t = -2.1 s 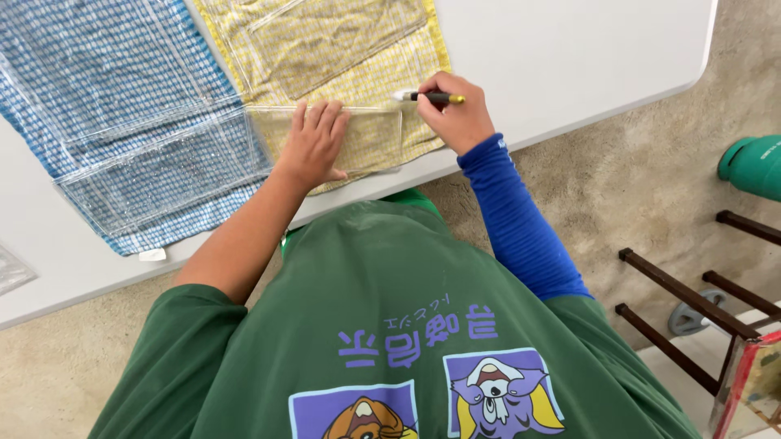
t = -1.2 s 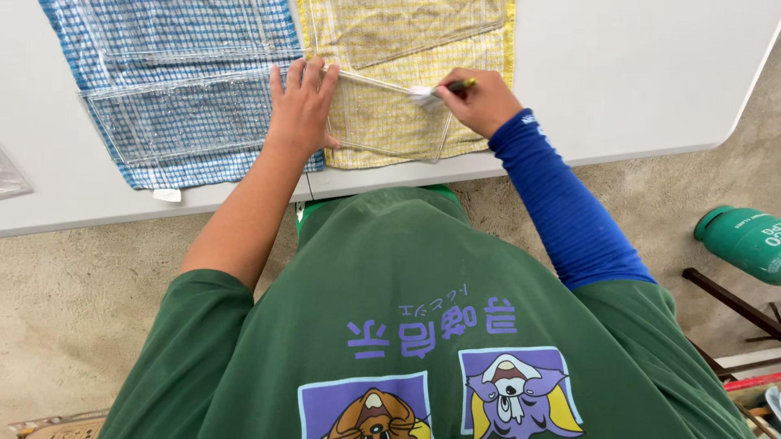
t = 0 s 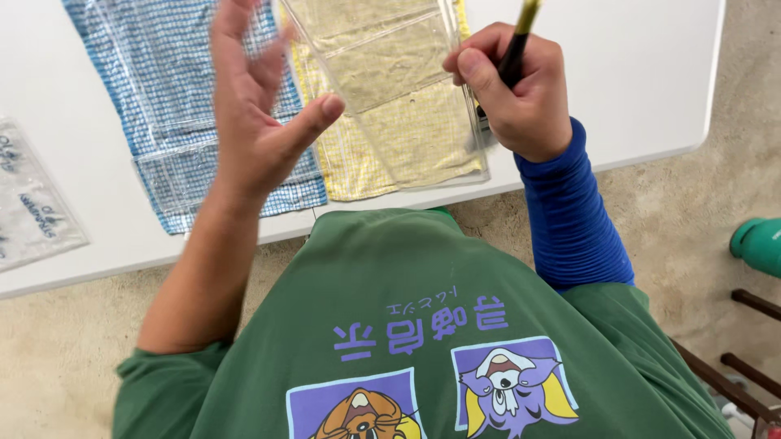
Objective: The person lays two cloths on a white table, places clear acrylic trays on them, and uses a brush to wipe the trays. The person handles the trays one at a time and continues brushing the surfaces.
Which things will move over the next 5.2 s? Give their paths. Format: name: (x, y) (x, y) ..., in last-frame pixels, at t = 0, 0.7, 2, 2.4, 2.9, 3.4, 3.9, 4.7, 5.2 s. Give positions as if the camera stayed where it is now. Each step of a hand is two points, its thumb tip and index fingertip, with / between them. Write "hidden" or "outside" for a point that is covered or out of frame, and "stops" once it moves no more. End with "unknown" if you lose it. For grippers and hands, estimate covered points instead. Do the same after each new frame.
black paintbrush with yellow tip: (509, 67) (564, 102) (548, 123) (617, 87) (576, 153) (581, 109) (594, 57) outside outside
clear acrylic tray: (390, 85) (407, 103) (393, 66) (361, 35) (369, 35) (384, 55) (402, 67) stops
left hand: (350, 106)/outside (352, 108)/(357, 91) (352, 77)/(329, 13) (335, 57)/(310, 3) (354, 74)/(334, 18) (370, 101)/(360, 50) (381, 127)/(378, 80) (388, 145)/(388, 98) (388, 149)/(388, 102)
right hand: (467, 59)/(456, 68) (498, 84)/(495, 79) (523, 101)/(496, 87) (614, 74)/(601, 68) (534, 123)/(546, 112) (529, 70)/(549, 59) (550, 12)/outside outside outside

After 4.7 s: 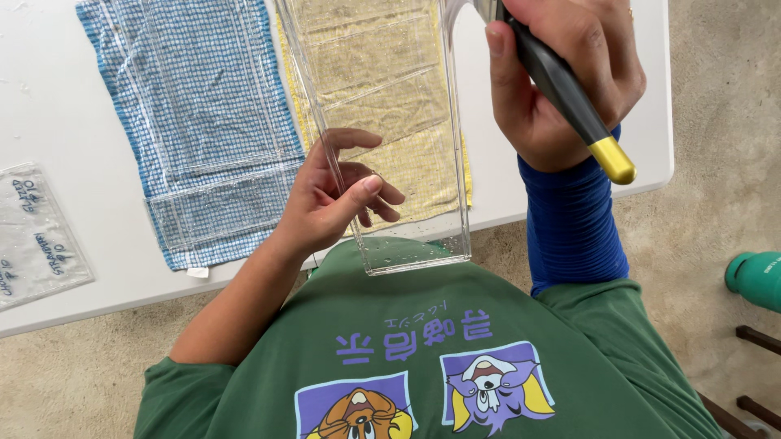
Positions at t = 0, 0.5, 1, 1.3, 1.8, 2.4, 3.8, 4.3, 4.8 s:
black paintbrush with yellow tip: (543, 63) (553, 50) (610, 79) (607, 139) (628, 132) (562, 121) (497, 187) (486, 146) (481, 120)
clear acrylic tray: (384, 116) (385, 120) (383, 119) (383, 116) (364, 108) (330, 103) (358, 178) (365, 166) (380, 142)
left hand: (372, 183)/(372, 144) (372, 187)/(372, 148) (371, 186)/(372, 150) (374, 183)/(373, 148) (363, 174)/(357, 140) (334, 157)/(320, 122) (354, 195)/(354, 186) (361, 186)/(362, 173) (369, 178)/(371, 160)
right hand: (497, 14)/(520, 6) outside (573, 41)/(604, 17) (576, 122)/(603, 100) (646, 137)/(639, 112) (590, 102)/(562, 109) (484, 190)/(485, 190) (478, 145)/(477, 135) (475, 110)/(474, 93)

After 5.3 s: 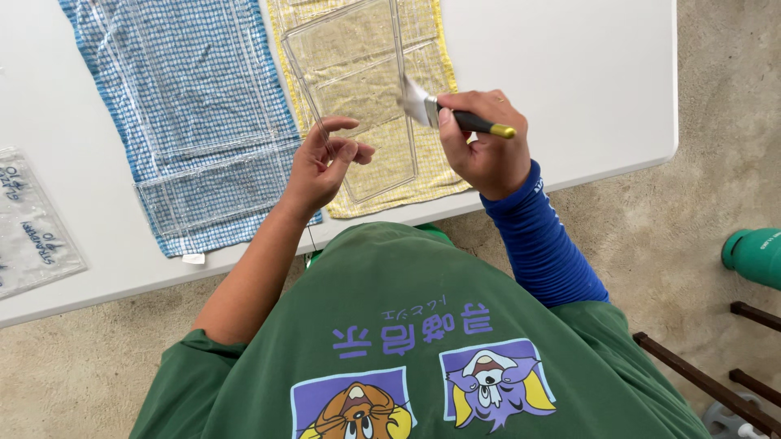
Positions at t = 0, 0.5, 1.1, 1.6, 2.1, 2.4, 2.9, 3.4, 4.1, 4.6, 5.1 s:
black paintbrush with yellow tip: (456, 117) (463, 104) (446, 154) (447, 163) (488, 165) (467, 163) (470, 166) (455, 158) (459, 160) (450, 167) (467, 167)
clear acrylic tray: (356, 100) (356, 103) (313, 70) (311, 60) (309, 58) (314, 56) (315, 58) (314, 51) (300, 46) (292, 47) (273, 45)
left hand: (354, 147)/(355, 127) (352, 151)/(352, 130) (315, 108)/(307, 82) (308, 96)/(296, 73) (302, 88)/(288, 65) (316, 98)/(305, 73) (322, 103)/(313, 79) (322, 102)/(310, 80) (315, 100)/(304, 78) (314, 102)/(301, 78) (309, 98)/(292, 77)
right hand: (449, 111)/(445, 102) (456, 95)/(452, 77) (438, 149)/(434, 136) (437, 161)/(438, 159) (474, 157)/(473, 145) (458, 153)/(453, 144) (454, 153)/(450, 142) (444, 148)/(439, 138) (447, 150)/(443, 140) (440, 156)/(435, 145) (458, 159)/(453, 147)

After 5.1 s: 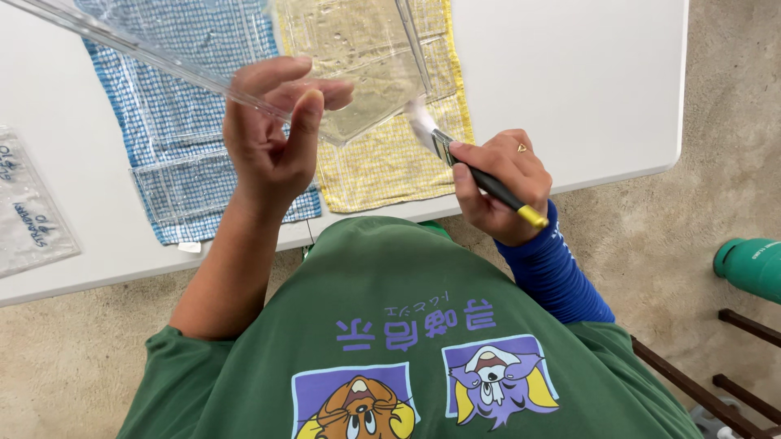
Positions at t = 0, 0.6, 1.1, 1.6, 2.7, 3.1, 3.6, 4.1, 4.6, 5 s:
black paintbrush with yellow tip: (473, 171) (455, 169) (445, 152) (474, 164) (500, 156) (476, 127) (531, 74) (533, 86) (424, 125) (421, 123)
clear acrylic tray: (281, 39) (292, 38) (297, 43) (311, 52) (298, 41) (305, 25) (392, 79) (378, 112) (368, 127) (369, 130)
left hand: (316, 95)/(300, 73) (297, 74)/(274, 46) (307, 90)/(280, 64) (283, 71)/(253, 37) (287, 71)/(265, 52) (307, 67)/(288, 45) (321, 93)/(298, 50) (356, 99)/(365, 81) (348, 129)/(343, 114) (352, 133)/(352, 103)
right hand: (464, 162)/(461, 150) (444, 162)/(442, 108) (429, 155)/(438, 90) (457, 168)/(438, 143) (483, 150)/(474, 148) (462, 104)/(446, 108) (499, 52)/(491, 67) (518, 61)/(510, 51) (433, 137)/(423, 112) (424, 135)/(413, 109)

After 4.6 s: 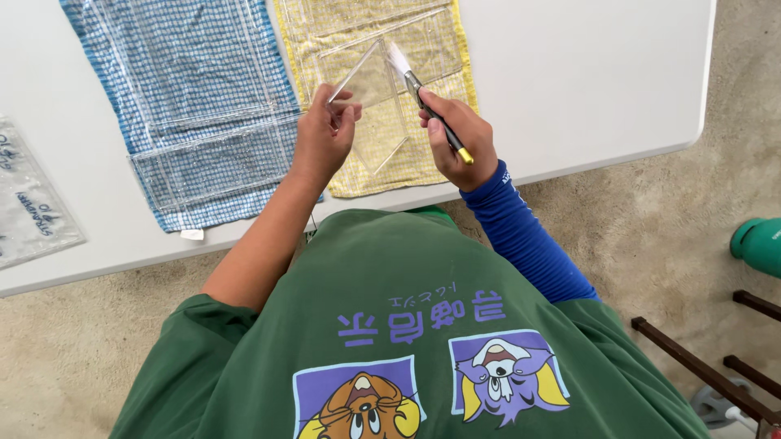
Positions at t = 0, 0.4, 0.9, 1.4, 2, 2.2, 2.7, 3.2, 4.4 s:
black paintbrush with yellow tip: (428, 105) (426, 103) (423, 123) (424, 128) (426, 153) (422, 148) (471, 169) (461, 160) (601, 198)
clear acrylic tray: (371, 107) (372, 111) (374, 111) (378, 115) (383, 117) (385, 119) (357, 77) (366, 98) (382, 101)
left hand: (350, 110)/(345, 93) (354, 113)/(353, 82) (351, 116)/(352, 87) (355, 122)/(357, 94) (362, 124)/(366, 98) (362, 123)/(366, 96) (300, 80)/(282, 35) (310, 109)/(305, 111) (332, 108)/(309, 139)
right hand: (439, 117)/(428, 90) (429, 115)/(417, 87) (424, 131)/(417, 113) (421, 134)/(416, 112) (422, 158)/(418, 137) (421, 155)/(417, 142) (466, 167)/(464, 166) (457, 158)/(460, 162) (579, 201)/(566, 172)

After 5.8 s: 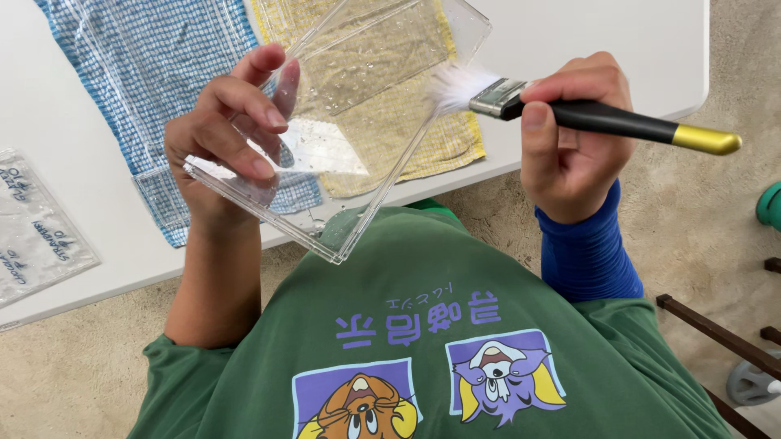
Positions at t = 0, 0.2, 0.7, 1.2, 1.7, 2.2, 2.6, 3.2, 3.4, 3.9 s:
black paintbrush with yellow tip: (580, 115) (586, 94) (532, 52) (494, 151) (495, 160) (495, 155) (479, 118) (462, 8) (447, 26) (541, 43)
clear acrylic tray: (339, 116) (336, 119) (333, 112) (381, 139) (372, 146) (370, 143) (381, 113) (378, 39) (348, 52) (342, 71)
left hand: (268, 170)/(260, 179) (265, 175)/(254, 183) (263, 164)/(254, 173) (321, 137)/(319, 129) (322, 156)/(314, 144) (322, 154)/(315, 143) (343, 115)/(330, 122) (303, 48)/outside (307, 37)/(314, 15) (311, 52)/(317, 35)
right hand: (529, 100)/(542, 93) (545, 76)/(555, 72) (519, 54)/(522, 57) (491, 152)/(489, 149) (494, 166)/(488, 164) (493, 161)/(490, 161) (483, 100)/(471, 114) (442, 26)/(443, 4) (441, 32)/(436, 6) (516, 38)/(528, 15)

